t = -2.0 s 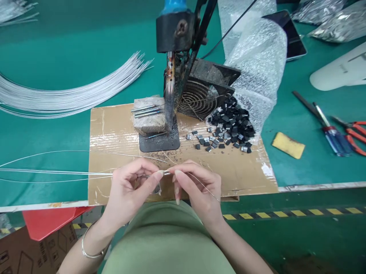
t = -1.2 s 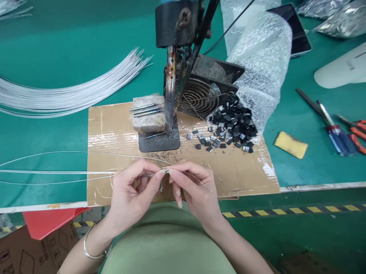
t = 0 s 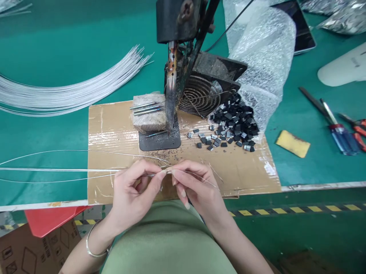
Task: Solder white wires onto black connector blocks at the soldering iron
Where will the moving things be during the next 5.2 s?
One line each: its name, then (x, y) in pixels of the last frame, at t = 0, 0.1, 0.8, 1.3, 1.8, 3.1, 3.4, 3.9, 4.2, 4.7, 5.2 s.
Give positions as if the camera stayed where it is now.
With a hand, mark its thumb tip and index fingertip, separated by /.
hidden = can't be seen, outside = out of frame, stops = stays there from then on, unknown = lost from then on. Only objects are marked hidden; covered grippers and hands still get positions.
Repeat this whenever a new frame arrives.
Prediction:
pair of white wires: (74, 170) (74, 170) (74, 172) (74, 173) (75, 173) (75, 183) (75, 180) (75, 180) (75, 180) (72, 183) (71, 186)
thin metal wire: (194, 174) (194, 174) (192, 176) (203, 175) (206, 170) (194, 177) (198, 175) (198, 177) (194, 179) stops
right hand: (174, 172)/(170, 175) (174, 172)/(172, 176) (174, 170)/(170, 172) (173, 173)/(173, 178) (182, 165)/(177, 168) (172, 176)/(171, 176) (174, 175)/(173, 180) (175, 175)/(170, 176) (174, 174)/(170, 175) (177, 175)/(169, 172) (177, 176)/(170, 174)

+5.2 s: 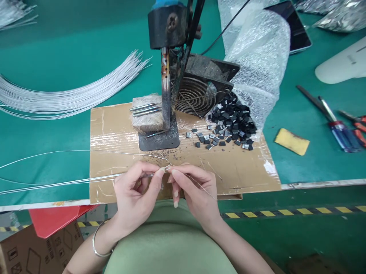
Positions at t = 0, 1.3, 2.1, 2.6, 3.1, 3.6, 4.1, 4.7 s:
pair of white wires: (74, 182) (59, 138) (52, 158) stops
single white wire: (77, 150) (82, 133) (85, 144) (73, 142) (65, 146) (57, 164) (72, 183) (29, 199)
thin metal wire: (192, 178) (227, 159) (217, 159) (215, 160) (218, 162) (219, 163) (221, 166) (217, 162)
left hand: (161, 173)/(161, 177) (122, 140)/(121, 143) (94, 131)/(106, 127) (77, 140)/(83, 138) (69, 146)/(72, 145) (31, 172)/(43, 165) (65, 192)/(78, 185) (71, 120)/(74, 118)
right hand: (174, 174)/(169, 172) (223, 153)/(211, 156) (213, 156)/(204, 158) (211, 155)/(203, 158) (209, 154)/(201, 157) (209, 154)/(200, 157) (209, 155)/(200, 159) (225, 157)/(204, 162)

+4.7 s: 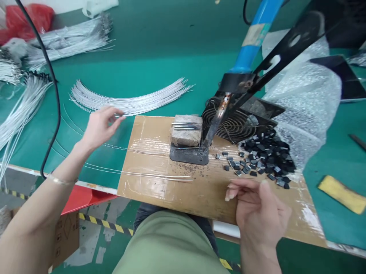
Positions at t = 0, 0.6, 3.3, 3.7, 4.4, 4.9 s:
pair of white wires: hidden (131, 106) (113, 158) (125, 162) (130, 152) (132, 149)
thin metal wire: (252, 186) (249, 184) (223, 199) (218, 197) (219, 192) (220, 192)
left hand: (124, 119)/(125, 118) (141, 102)/(140, 103) unknown
right hand: (262, 183)/(236, 183) (257, 181)/(235, 183) (199, 190)/(201, 196) (197, 185)/(196, 191) (197, 183)/(198, 185) (201, 182)/(198, 183)

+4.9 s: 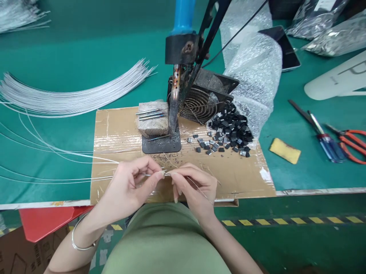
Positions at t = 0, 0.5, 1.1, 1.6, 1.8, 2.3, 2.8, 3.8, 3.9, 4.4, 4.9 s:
pair of white wires: (83, 158) (82, 162) (81, 162) (82, 161) (82, 161) (81, 161) (80, 164) (80, 164) (80, 164) (80, 165) (79, 167)

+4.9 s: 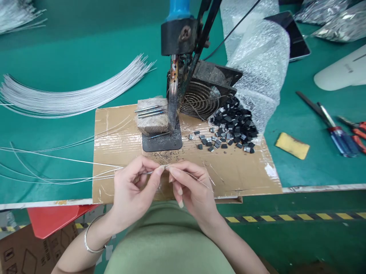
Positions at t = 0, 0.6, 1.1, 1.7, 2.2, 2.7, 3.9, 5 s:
pair of white wires: (80, 167) (78, 169) outside (67, 164) (64, 162) stops
pair of white wires: hidden hidden hidden hidden hidden (86, 100) (48, 175) (46, 184)
thin metal wire: (189, 174) (194, 165) (236, 165) (229, 164) (226, 164) (223, 164) (183, 190) (179, 191)
left hand: (162, 169)/(160, 176) (159, 167)/(158, 175) (107, 152)/(111, 150) (136, 149)/(138, 150) (97, 113)/(96, 110) (98, 101)/(96, 102) unknown
right hand: (172, 170)/(170, 172) (194, 163)/(177, 165) (252, 157)/(222, 156) (238, 157)/(215, 160) (238, 158)/(215, 161) (232, 157)/(212, 161) (156, 193)/(155, 190) (152, 192)/(155, 196)

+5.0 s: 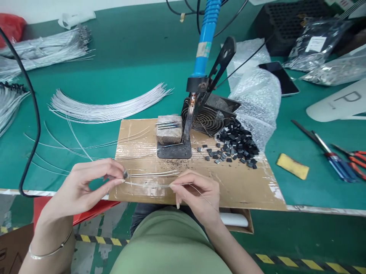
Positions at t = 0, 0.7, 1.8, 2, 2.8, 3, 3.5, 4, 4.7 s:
pair of white wires: (96, 165) (91, 167) (105, 165) (110, 164) (112, 160) stops
thin metal wire: (192, 186) (197, 186) (208, 179) (196, 176) (199, 179) stops
left hand: (118, 180)/(124, 184) (115, 181)/(120, 184) (165, 176)/(167, 181) (166, 176)/(166, 180) (169, 175)/(169, 181) (169, 176)/(169, 181) (172, 176)/(170, 183) stops
right hand: (169, 186)/(171, 189) (175, 187)/(179, 193) (217, 173)/(188, 177) (191, 173)/(181, 176) (181, 175)/(178, 175) (181, 176)/(179, 178) (182, 178)/(180, 182) (188, 172)/(182, 175) (182, 178)/(180, 178)

